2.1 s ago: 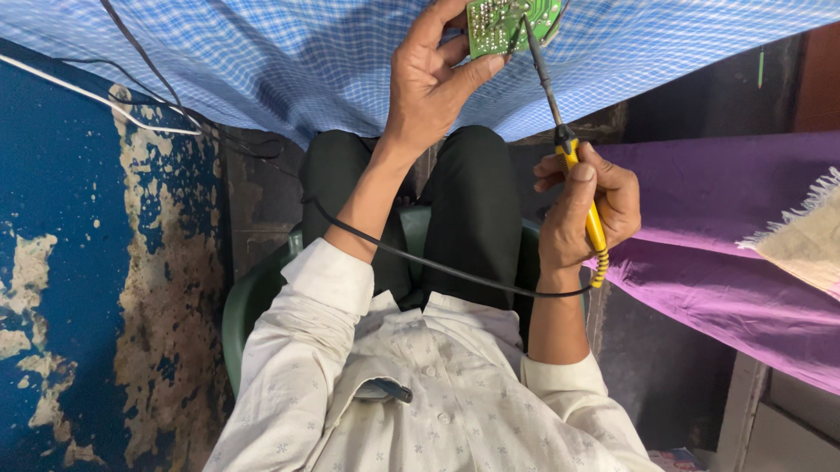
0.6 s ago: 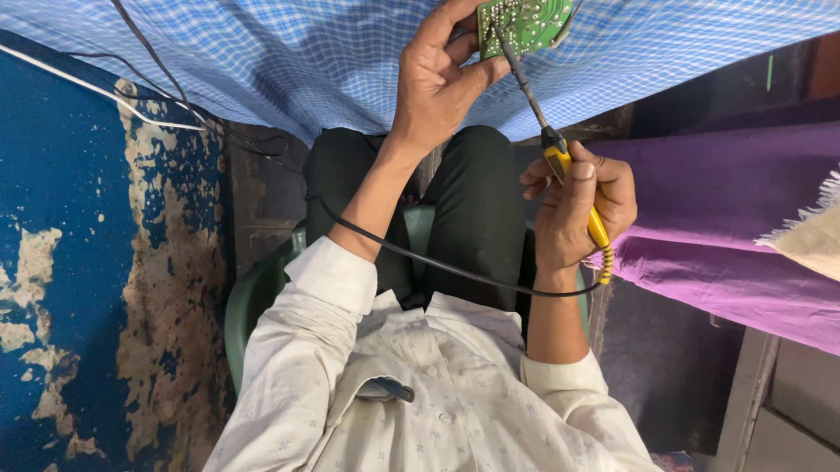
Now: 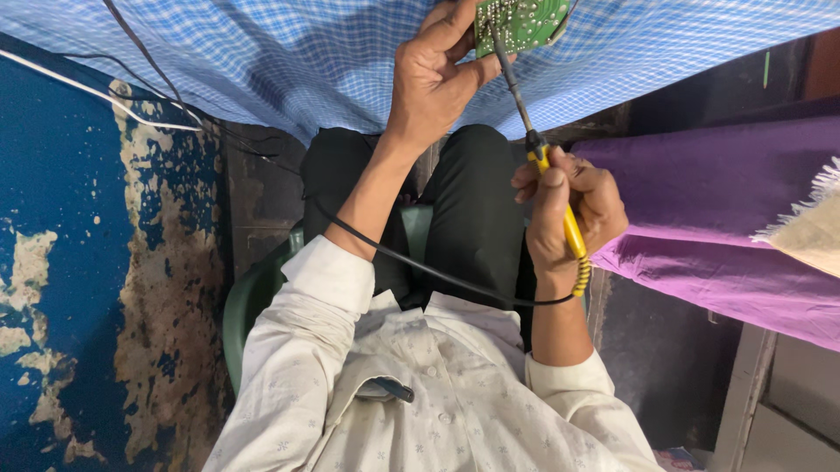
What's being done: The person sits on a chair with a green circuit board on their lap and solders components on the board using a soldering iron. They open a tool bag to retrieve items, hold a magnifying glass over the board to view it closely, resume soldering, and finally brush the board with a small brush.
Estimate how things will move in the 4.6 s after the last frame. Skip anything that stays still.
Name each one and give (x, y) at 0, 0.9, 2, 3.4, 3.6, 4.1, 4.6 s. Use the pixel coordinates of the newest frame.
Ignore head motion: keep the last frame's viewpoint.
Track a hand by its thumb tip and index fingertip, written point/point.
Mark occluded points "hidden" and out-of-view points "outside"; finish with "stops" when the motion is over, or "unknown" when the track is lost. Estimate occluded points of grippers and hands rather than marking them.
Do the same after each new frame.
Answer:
yellow-handled soldering iron: (538, 149) (534, 153) (537, 149) (538, 153) (538, 153) (525, 167) (504, 200)
right hand: (556, 165)/(554, 166) (546, 177)/(548, 172) (557, 167)/(555, 174) (557, 174)/(554, 183) (558, 174)/(555, 185) (545, 187)/(543, 186) (522, 226)/(526, 208)

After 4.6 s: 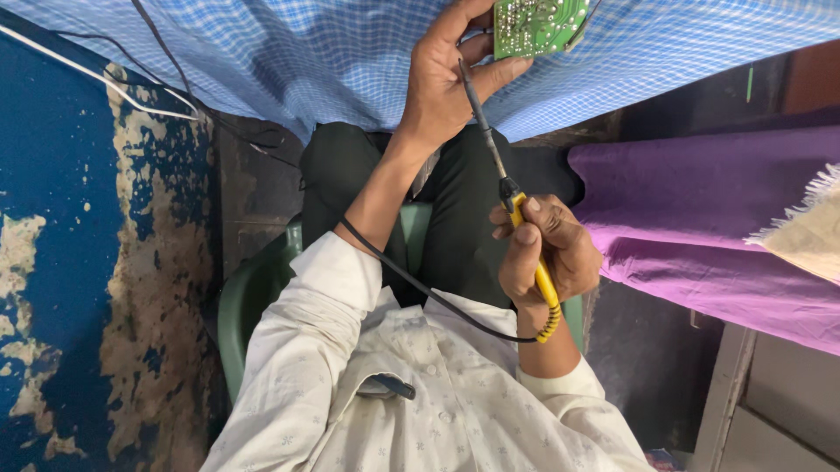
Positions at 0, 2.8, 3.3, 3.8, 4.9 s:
green circuit board: (539, 26) (565, 23) (564, 20) (561, 20) (488, 8)
yellow-handled soldering iron: (512, 197) outside outside outside hidden
left hand: (519, 67)/outside (547, 77)/(539, 17) (550, 72)/(542, 10) (542, 71)/(531, 10) (474, 57)/outside
right hand: (530, 222)/(534, 205) outside outside outside (739, 36)/(735, 34)

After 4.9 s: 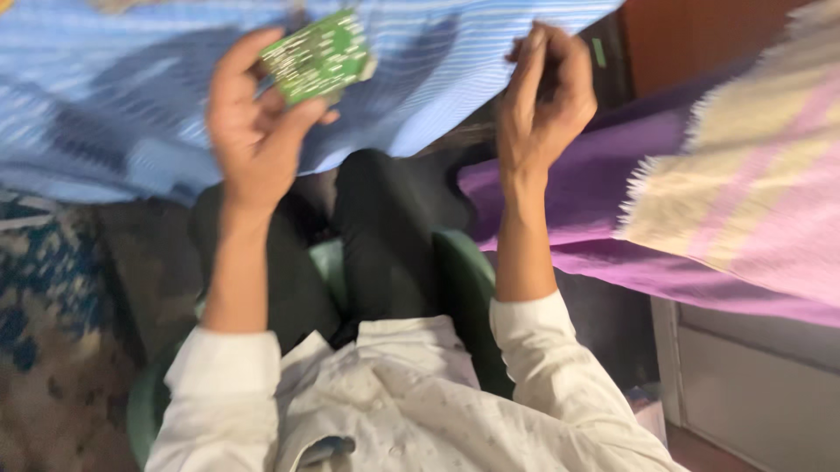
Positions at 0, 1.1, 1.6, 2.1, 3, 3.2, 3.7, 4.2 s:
green circuit board: (318, 58) (331, 65) (334, 63) (355, 51) (375, 55) stops
small orange brush: hidden outside hidden hidden (364, 65) (372, 52) (430, 102) (345, 90)
left hand: (321, 103)/(277, 44) (337, 112)/(291, 49) (342, 112)/(295, 47) (354, 87)/(316, 29) (362, 87)/(335, 44) (360, 86)/(338, 45) (367, 94)/(336, 53) (361, 99)/(334, 61)

